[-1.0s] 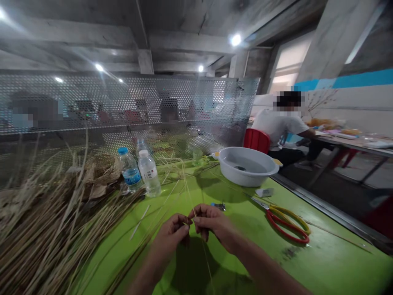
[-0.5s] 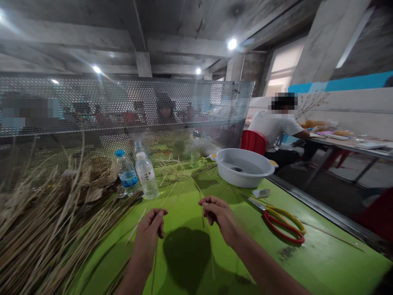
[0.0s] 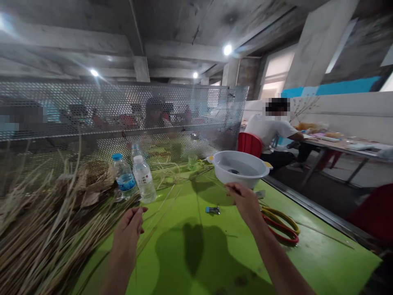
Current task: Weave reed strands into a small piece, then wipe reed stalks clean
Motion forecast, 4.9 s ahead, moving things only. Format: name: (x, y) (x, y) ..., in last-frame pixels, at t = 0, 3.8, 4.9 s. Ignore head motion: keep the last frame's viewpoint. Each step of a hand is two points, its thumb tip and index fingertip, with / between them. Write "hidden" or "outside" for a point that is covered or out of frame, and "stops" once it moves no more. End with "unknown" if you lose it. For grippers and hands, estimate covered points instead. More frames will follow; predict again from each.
thin reed stalk: (226, 187) (196, 227) (199, 226)
left hand: (146, 208)/(147, 211) outside outside/(21, 280)
right hand: (226, 188)/(223, 188) (194, 223)/(198, 228) (196, 222)/(199, 227)

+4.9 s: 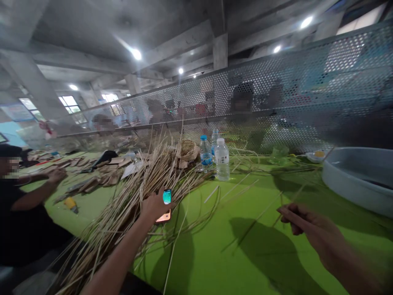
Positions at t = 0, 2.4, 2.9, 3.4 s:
thin reed stalk: (282, 215) (280, 208) (276, 208) (300, 216)
clear water bottle with white label: (222, 161) (222, 161) (230, 164) (238, 168)
white bottle cap: (220, 141) (220, 141) (236, 149) (254, 158)
right hand: (280, 209)/(282, 216) (277, 205)/(280, 215) (279, 208)/(286, 219) (309, 193)/(300, 179)

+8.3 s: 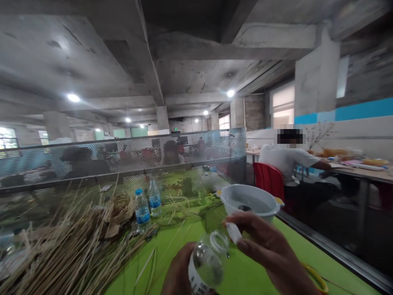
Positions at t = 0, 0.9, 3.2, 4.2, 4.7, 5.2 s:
thin reed stalk: hidden hidden (212, 253) (201, 250) (192, 251) (190, 248)
clear water bottle with white label: (207, 265) (212, 276) (168, 197) (168, 202) stops
white bottle cap: (233, 232) (228, 254) (166, 183) stops
small gray sandpaper piece: hidden (271, 234) (271, 234) (271, 236) (217, 236) (197, 257)
left hand: (211, 282)/(206, 249) outside/(209, 267) (180, 208)/(176, 205) (201, 256)/(200, 252) (193, 257)/(191, 261) (191, 254)/(188, 261)
right hand: (234, 238)/(228, 221) (230, 263)/(225, 251) (239, 242)/(236, 235) (274, 230)/(273, 231) (223, 237)/(220, 233) (200, 255)/(202, 259)

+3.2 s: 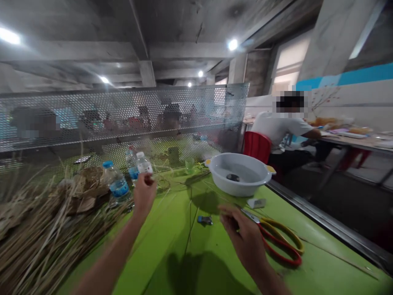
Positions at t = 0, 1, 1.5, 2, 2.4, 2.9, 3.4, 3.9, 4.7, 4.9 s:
thin reed stalk: (191, 231) (179, 229) (167, 232) (165, 228) (169, 248) (175, 244) (176, 241) (182, 245) (184, 245) (176, 247)
small gray sandpaper piece: (257, 203) (254, 203) (199, 210) (174, 233) (174, 233) (177, 229) (180, 226) (192, 210) (197, 204) (179, 228)
left hand: (158, 182)/(154, 178) (178, 235)/(179, 227) (168, 236)/(168, 238) (166, 234)/(164, 238) (174, 241)/(171, 239) (178, 243)/(175, 251) (180, 246)/(175, 252) (184, 248)/(178, 254) (186, 250)/(179, 260) (182, 246)/(177, 256)
right hand: (223, 218)/(220, 210) (259, 199)/(257, 199) (205, 211)/(203, 207) (176, 237)/(178, 239) (170, 238)/(171, 240) (176, 230)/(178, 234) (179, 225)/(183, 231) (186, 217)/(189, 223) (190, 212)/(193, 218) (180, 224)/(183, 230)

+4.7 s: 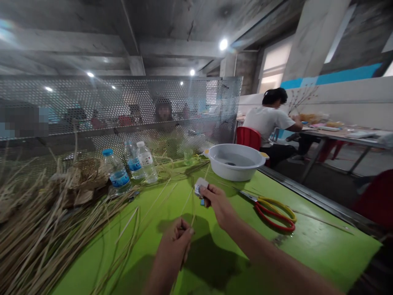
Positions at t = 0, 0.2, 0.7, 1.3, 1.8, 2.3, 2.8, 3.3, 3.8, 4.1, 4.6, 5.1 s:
thin reed stalk: (193, 220) (186, 221) (189, 221) (187, 223) (189, 222) (189, 225) (187, 222) (191, 223) (187, 224) (187, 225) (190, 223) (188, 221)
small gray sandpaper piece: (201, 186) (186, 208) (191, 199) (186, 207) (192, 199) (192, 200) (187, 206) (198, 192) (186, 209) (188, 205) (201, 188) (193, 199)
right hand: (196, 192)/(198, 199) (187, 202)/(189, 210) (190, 199)/(192, 207) (188, 202)/(190, 210) (189, 201)/(192, 210) (189, 201)/(192, 209) (188, 202)/(191, 210) (192, 198)/(193, 206) (187, 204)/(191, 212) (188, 202)/(191, 211) (199, 188)/(200, 195) (189, 201)/(192, 208)

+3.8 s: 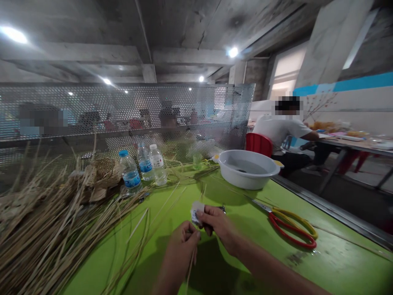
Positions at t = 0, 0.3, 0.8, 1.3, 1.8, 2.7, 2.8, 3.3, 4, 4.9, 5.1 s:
small gray sandpaper piece: (197, 212) (199, 208) (212, 192) (204, 203) (205, 199) (199, 210) (208, 199) (198, 215) (204, 203) (199, 210) (204, 202)
left hand: (204, 229)/(197, 238) (203, 229)/(196, 238) (203, 223)/(205, 235) (206, 225)/(198, 236) (202, 226)/(197, 237) (201, 231)/(196, 239) (200, 234)/(198, 240) (198, 235)/(196, 239) (202, 231)/(199, 240) (202, 225)/(196, 236) (202, 226)/(196, 237)
right hand: (199, 207)/(202, 216) (200, 206)/(202, 214) (211, 192)/(211, 199) (201, 204)/(204, 212) (201, 204)/(203, 212) (200, 207)/(203, 216) (204, 204)/(206, 213) (198, 212)/(202, 223) (203, 204)/(205, 213) (199, 207)/(201, 215) (202, 203)/(204, 212)

